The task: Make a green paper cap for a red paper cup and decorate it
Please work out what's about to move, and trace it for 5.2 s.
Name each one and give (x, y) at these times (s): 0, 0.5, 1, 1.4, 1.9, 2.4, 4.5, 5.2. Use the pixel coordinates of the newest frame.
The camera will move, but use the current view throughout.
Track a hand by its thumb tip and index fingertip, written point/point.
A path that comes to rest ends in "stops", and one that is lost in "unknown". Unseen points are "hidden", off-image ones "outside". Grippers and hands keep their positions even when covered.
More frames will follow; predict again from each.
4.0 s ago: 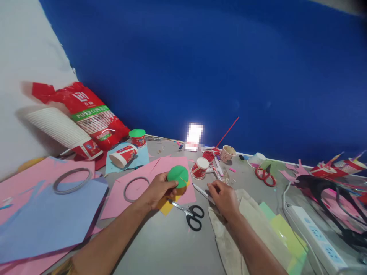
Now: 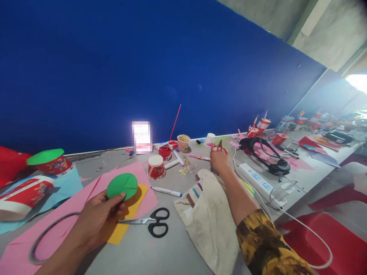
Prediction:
green paper circle: (122, 187) (122, 188) (123, 188) (124, 188) (123, 189) (125, 190) hidden (133, 201)
white glue tube: (171, 163) (171, 163) (171, 163) (171, 163) (172, 162) (153, 174) (160, 182) (158, 182)
thin pink and white pen: (200, 158) (189, 159) (185, 159) (182, 156) hidden hidden (185, 166) (185, 166)
right hand: (209, 160)/(212, 155) (198, 164)/(198, 163) (191, 164)/(191, 162) (186, 160)/(185, 163) (180, 161)/(176, 160) (160, 169)/(160, 170) (157, 184)/(157, 183) (154, 186)/(154, 187)

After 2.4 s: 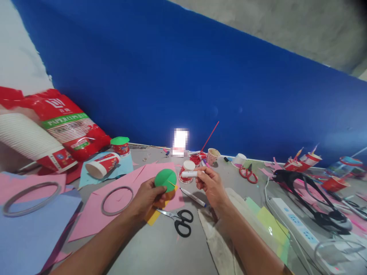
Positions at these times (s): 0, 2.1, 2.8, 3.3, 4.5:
green paper circle: (166, 180) hidden (166, 192) stops
white glue tube: (190, 174) (192, 184) (191, 183) (175, 185) (180, 184)
right hand: (198, 171)/(195, 173) (190, 184)/(189, 184) (188, 185)/(187, 186) (171, 190)/(173, 193) (174, 187)/(175, 187)

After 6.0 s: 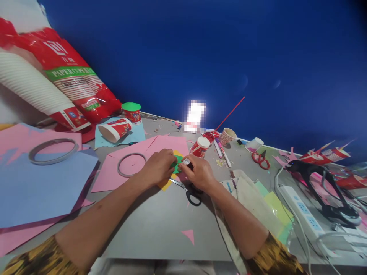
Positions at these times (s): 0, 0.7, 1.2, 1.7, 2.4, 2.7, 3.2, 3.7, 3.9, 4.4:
green paper circle: (178, 164) (178, 165) (177, 163) (177, 164) (178, 165) (177, 164) (175, 164) (184, 161) (186, 166) (186, 160)
white glue tube: (186, 162) (184, 161) (181, 163) (185, 161) (188, 161) (195, 165) (193, 171) (200, 176) stops
left hand: (173, 167)/(173, 169) (173, 167)/(173, 167) (173, 167)/(172, 168) (172, 168)/(172, 169) (172, 169)/(175, 164) (173, 169)/(177, 155) (171, 167)/(166, 163) (183, 163)/(179, 160) (188, 166)/(183, 163) (187, 163)/(182, 166)
right hand: (181, 165)/(183, 164) (181, 163)/(183, 161) (179, 166)/(182, 164) (182, 163)/(183, 160) (185, 162)/(189, 162) (200, 168)/(196, 164) (197, 174)/(193, 172) (194, 157)/(194, 161) (193, 160)/(196, 164) (192, 155)/(199, 161)

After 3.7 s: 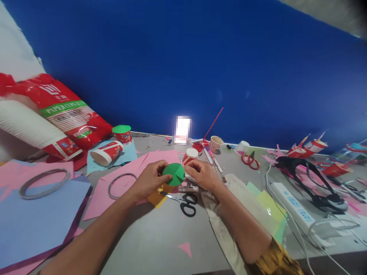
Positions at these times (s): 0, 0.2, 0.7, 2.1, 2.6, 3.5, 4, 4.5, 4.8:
green paper circle: (174, 174) (176, 179) (176, 173) (171, 172) (174, 179) (172, 183) (174, 185) (174, 183) (175, 182)
left hand: (174, 177)/(170, 175) (178, 178)/(173, 177) (177, 176)/(173, 180) (177, 174)/(175, 176) (179, 177)/(178, 169) (178, 175)/(173, 177) (180, 179)/(172, 183) (180, 176)/(172, 181) (176, 177)/(168, 181)
right hand: (184, 169)/(185, 173) (182, 172)/(186, 175) (181, 168)/(188, 173) (183, 163)/(185, 172) (181, 182)/(184, 183) (179, 184)/(185, 186) (180, 187)/(185, 187) (181, 185)/(185, 186) (182, 179)/(183, 181)

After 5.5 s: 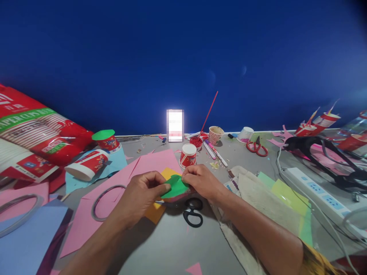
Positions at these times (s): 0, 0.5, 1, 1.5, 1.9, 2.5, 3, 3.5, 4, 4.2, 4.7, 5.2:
green paper circle: (175, 187) (174, 190) (173, 190) (172, 191) (172, 192) (172, 194) (170, 198) (172, 197) (172, 193) (172, 194) (174, 175) (159, 167)
left hand: (173, 185)/(165, 190) (172, 186)/(166, 190) (173, 187)/(166, 184) (172, 186)/(168, 186) (171, 187)/(166, 188) (169, 186)/(164, 190) (168, 188)/(163, 192) (172, 192)/(170, 196) unknown
right hand: (184, 180)/(185, 184) (181, 180)/(180, 184) (181, 183)/(180, 186) (180, 182)/(181, 187) (179, 182)/(180, 187) (178, 184)/(179, 187) (178, 188)/(177, 188) (177, 185)/(178, 188) (179, 182)/(179, 186) (178, 182)/(178, 186) (184, 171)/(180, 177) (176, 173)/(178, 171)

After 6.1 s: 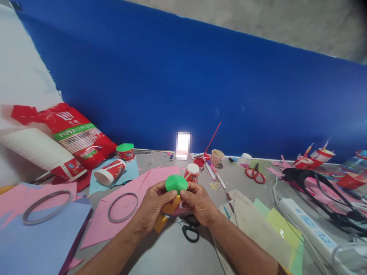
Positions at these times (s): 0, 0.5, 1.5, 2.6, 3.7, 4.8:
green paper circle: (176, 183) (180, 182) (177, 186) (181, 200) (180, 195) (181, 196)
left hand: (180, 192)/(180, 186) (173, 182)/(178, 188) (182, 193)/(182, 186) (185, 210)/(186, 202) (187, 205)/(183, 205) (188, 203)/(183, 204)
right hand: (179, 193)/(179, 192) (183, 187)/(184, 190) (186, 186)/(187, 192) (184, 190)/(187, 195) (183, 193)/(183, 196) (183, 195)/(185, 196)

